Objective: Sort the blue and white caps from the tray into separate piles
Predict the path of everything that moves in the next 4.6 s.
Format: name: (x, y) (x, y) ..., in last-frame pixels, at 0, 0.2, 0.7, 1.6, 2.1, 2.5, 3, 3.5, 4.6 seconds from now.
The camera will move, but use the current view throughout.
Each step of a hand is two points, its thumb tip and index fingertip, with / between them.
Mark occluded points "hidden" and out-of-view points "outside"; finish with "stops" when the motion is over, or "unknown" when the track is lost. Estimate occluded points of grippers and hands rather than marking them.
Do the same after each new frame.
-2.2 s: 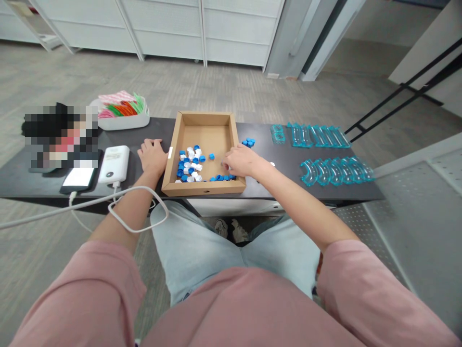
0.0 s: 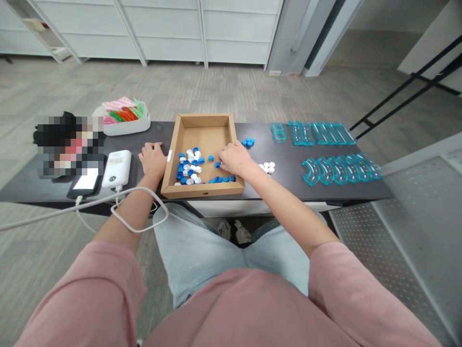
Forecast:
white cap: (222, 161) (224, 153) (277, 172) (274, 174) stops
blue cap: (217, 165) (217, 165) (217, 165) (217, 165) (210, 163) (255, 134) (259, 141) stops
right hand: (222, 162)/(221, 161) (224, 155)/(220, 152) (276, 170)/(277, 170) (233, 163)/(229, 161) (210, 168)/(207, 168) (250, 139)/(254, 135) (254, 149)/(256, 144) (253, 147)/(253, 144) (253, 143)/(254, 141)

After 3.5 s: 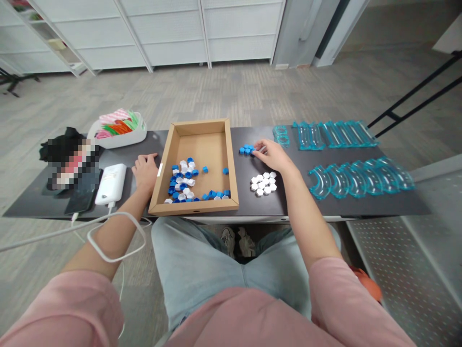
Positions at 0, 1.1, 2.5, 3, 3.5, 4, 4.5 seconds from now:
blue cap: (205, 170) (205, 170) (258, 148) hidden hidden hidden hidden
blue cap: hidden hidden hidden hidden (193, 169) (257, 145) (260, 152)
right hand: (252, 154)/(253, 150) (253, 150)/(253, 148) (258, 148)/(257, 147) (227, 148)/(226, 148) (196, 177)/(193, 176) (255, 149)/(257, 145) (260, 151)/(265, 144)

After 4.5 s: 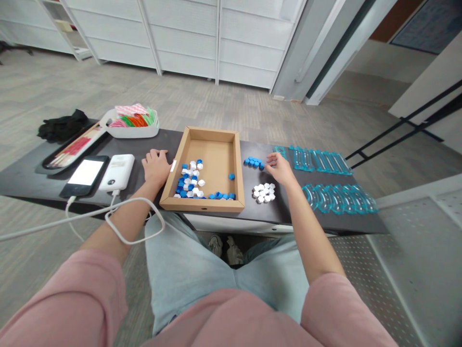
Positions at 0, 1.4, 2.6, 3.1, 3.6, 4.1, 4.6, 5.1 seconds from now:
blue cap: (232, 176) (253, 153) (252, 157) (252, 157) (252, 157) hidden hidden hidden
blue cap: hidden (221, 195) (219, 183) (262, 147) (262, 156) (257, 159) hidden hidden
blue cap: hidden (212, 196) (212, 196) (212, 196) (212, 196) (212, 196) (233, 165) (267, 155)
right hand: (262, 164)/(268, 159) (252, 153)/(253, 152) (219, 187)/(213, 188) (257, 143)/(260, 147) (259, 152)/(265, 155) (213, 194)/(210, 193) (228, 172)/(231, 166) (267, 160)/(265, 155)

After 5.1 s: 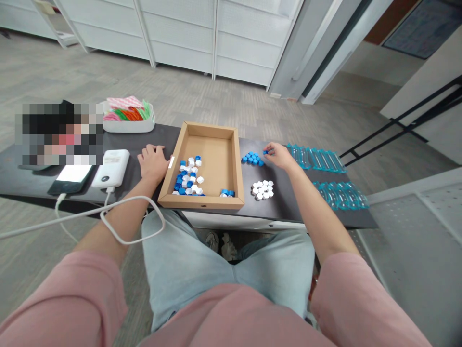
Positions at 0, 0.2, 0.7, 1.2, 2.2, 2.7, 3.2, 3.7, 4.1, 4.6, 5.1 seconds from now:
blue cap: hidden hidden (225, 192) (225, 192) (220, 188) (219, 188) (218, 186) (226, 175) (262, 162) stops
right hand: (265, 157)/(263, 152) (266, 157)/(262, 151) (263, 158)/(265, 157) (229, 183)/(230, 180) (217, 193)/(214, 193) (219, 192)/(216, 196) (220, 188)/(216, 188) (220, 181)/(221, 174) (259, 161)/(266, 161) (266, 165)/(269, 163) (262, 166)/(266, 162)

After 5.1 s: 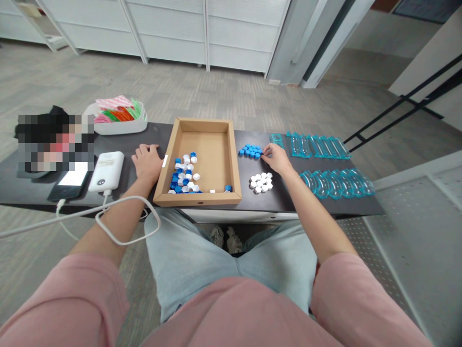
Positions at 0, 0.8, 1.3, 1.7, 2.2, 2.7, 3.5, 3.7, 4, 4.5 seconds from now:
white cap: (212, 191) (210, 189) (233, 160) (282, 177) (274, 179) (273, 179) (273, 179) (273, 179) (273, 179) hidden
white cap: (196, 176) (196, 176) (196, 176) (196, 176) (196, 176) (196, 176) (196, 177) (203, 166) (278, 166) (274, 186)
right hand: (260, 158)/(264, 153) (215, 191)/(207, 194) (230, 165)/(225, 160) (279, 179)/(278, 174) (273, 188)/(271, 176) (275, 184)/(272, 177) (197, 180)/(193, 180) (205, 170)/(199, 167) (274, 168)/(280, 165) (274, 188)/(282, 176)

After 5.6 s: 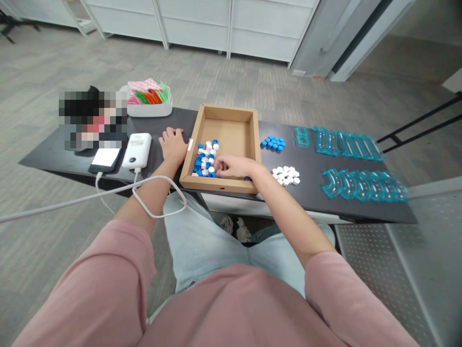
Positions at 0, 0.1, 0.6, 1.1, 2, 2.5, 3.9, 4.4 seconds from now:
white cap: (219, 172) (221, 169) (271, 147) (307, 173) (302, 178) stops
white cap: hidden hidden hidden hidden hidden (206, 169) (218, 149) (300, 162)
right hand: (219, 176)/(216, 173) (223, 175)/(217, 173) (270, 150)/(267, 145) (309, 171)/(305, 167) (301, 181)/(304, 179) (304, 180)/(304, 176) (219, 152)/(217, 149) (299, 166)/(299, 161)

